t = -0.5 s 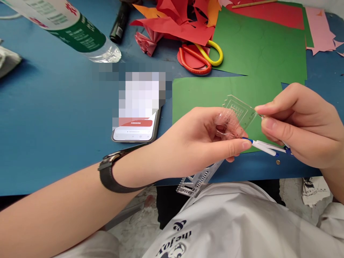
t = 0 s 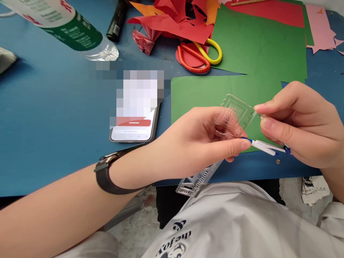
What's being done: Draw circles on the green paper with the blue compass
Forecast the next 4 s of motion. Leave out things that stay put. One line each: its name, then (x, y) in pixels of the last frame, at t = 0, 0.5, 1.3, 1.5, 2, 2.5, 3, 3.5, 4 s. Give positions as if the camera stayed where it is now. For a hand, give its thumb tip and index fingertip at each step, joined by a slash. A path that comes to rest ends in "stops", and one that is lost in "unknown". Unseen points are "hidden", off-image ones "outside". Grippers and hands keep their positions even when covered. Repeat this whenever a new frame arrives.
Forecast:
left hand: (247, 150)/(236, 151) (253, 148)/(234, 147) (251, 148)/(236, 149) (252, 149)/(236, 149) (259, 155)/(235, 149) (255, 152)/(236, 150) (252, 147)/(236, 148) stops
right hand: (261, 124)/(266, 131) (254, 126)/(267, 121) (257, 125)/(271, 129) stops

